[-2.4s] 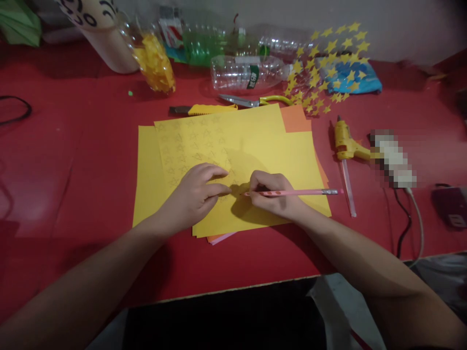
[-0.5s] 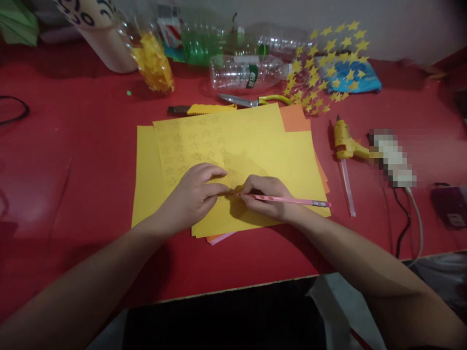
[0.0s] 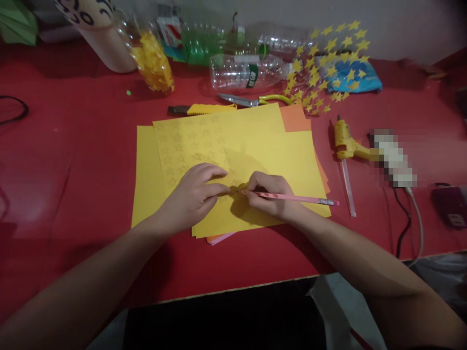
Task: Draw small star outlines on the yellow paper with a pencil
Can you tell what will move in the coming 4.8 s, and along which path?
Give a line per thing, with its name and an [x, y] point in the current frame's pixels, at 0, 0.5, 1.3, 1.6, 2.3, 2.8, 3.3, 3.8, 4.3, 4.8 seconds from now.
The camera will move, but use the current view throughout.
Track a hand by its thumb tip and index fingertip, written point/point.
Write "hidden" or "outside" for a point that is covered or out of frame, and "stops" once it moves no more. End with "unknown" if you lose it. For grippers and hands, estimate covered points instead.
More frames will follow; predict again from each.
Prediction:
pink pencil: [290, 197] [294, 196] [290, 202] [289, 204] [291, 180] [262, 181] [264, 195] [265, 191] [287, 161] [287, 172]
yellow paper sheet with pencilled stars: [227, 162] [227, 162] [227, 162] [227, 162] [227, 162] [234, 176] [231, 194] [237, 207] stops
left hand: [219, 187]/[231, 193] [220, 187]/[230, 193] [218, 186]/[230, 192] [218, 187]/[229, 192] [218, 187]/[229, 192] [221, 192]/[234, 189] [206, 174]/[211, 158] [224, 195]/[227, 174] [226, 199]/[231, 183] [226, 197]/[231, 184]
right hand: [249, 195]/[255, 198] [252, 193]/[258, 196] [248, 197]/[254, 203] [246, 199]/[252, 204] [260, 167]/[260, 167] [245, 180]/[239, 162] [241, 198]/[236, 181] [242, 186]/[236, 171] [250, 162]/[253, 159] [253, 171]/[255, 168]

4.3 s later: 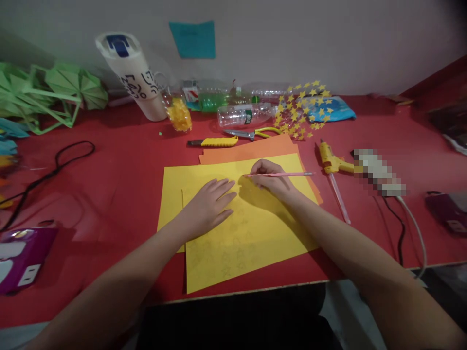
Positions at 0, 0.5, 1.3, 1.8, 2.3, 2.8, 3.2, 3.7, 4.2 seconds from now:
pink pencil: [279, 175] [281, 184] [279, 179] [280, 178] [280, 178] [280, 177] [281, 177] [284, 175] [285, 174]
right hand: [250, 178]/[253, 175] [253, 184]/[255, 182] [250, 182]/[255, 183] [251, 183]/[256, 183] [250, 180]/[256, 181] [250, 177]/[257, 179] [252, 179]/[258, 179] [255, 182]/[261, 181] [255, 181]/[261, 181]

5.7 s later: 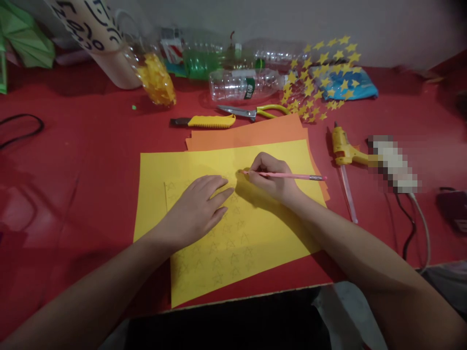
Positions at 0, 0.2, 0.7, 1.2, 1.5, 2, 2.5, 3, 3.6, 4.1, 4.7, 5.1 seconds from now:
left hand: [227, 205]/[232, 190] [227, 205]/[232, 191] [226, 205]/[233, 191] [226, 205]/[233, 191] [226, 205]/[233, 191] [226, 205]/[233, 191] [227, 205]/[232, 191] [219, 199]/[233, 191] [220, 201]/[232, 197] stops
right hand: [249, 173]/[256, 176] [251, 173]/[257, 176] [253, 172]/[261, 174] [254, 174]/[260, 175] [250, 177]/[258, 179] [249, 181]/[255, 183] [253, 165]/[260, 171] [251, 180]/[255, 181] [248, 182]/[253, 184] [248, 177]/[255, 180] [247, 175]/[255, 179] [252, 179]/[258, 181]

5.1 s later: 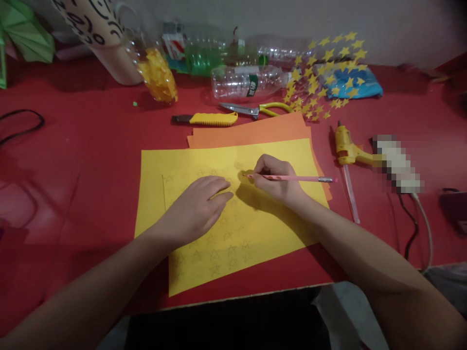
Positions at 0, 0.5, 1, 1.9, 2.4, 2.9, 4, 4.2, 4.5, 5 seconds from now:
pink pencil: [292, 178] [295, 176] [293, 179] [285, 185] [288, 181] [293, 180] [287, 189] [288, 189] [288, 190] [287, 184]
right hand: [254, 177]/[260, 180] [257, 179]/[264, 180] [254, 180]/[262, 182] [249, 182]/[254, 185] [250, 179]/[257, 180] [254, 176]/[262, 178] [252, 186]/[256, 188] [252, 187]/[256, 189] [251, 186]/[255, 188] [249, 184]/[257, 186]

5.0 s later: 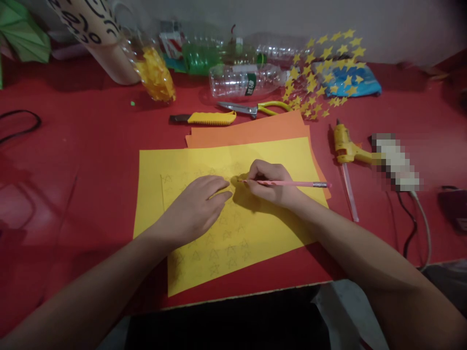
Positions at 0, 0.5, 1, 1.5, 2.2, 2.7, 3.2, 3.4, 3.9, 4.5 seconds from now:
pink pencil: [285, 183] [291, 168] [285, 171] [287, 174] [290, 167] [292, 182] [289, 185] stops
left hand: [223, 200]/[231, 198] [227, 200]/[233, 197] [228, 199]/[235, 193] [225, 197]/[235, 192] [230, 191]/[236, 191] [222, 183]/[234, 187] [222, 185]/[233, 192] [222, 185]/[233, 193] [224, 187]/[234, 193] [224, 188]/[233, 192]
right hand: [248, 183]/[255, 185] [251, 164]/[257, 172] [250, 170]/[254, 170] [250, 175]/[256, 173] [250, 176]/[256, 173] [252, 187]/[260, 185] [253, 189]/[260, 190] [253, 190]/[260, 191] [252, 189]/[261, 192] [253, 184]/[260, 188]

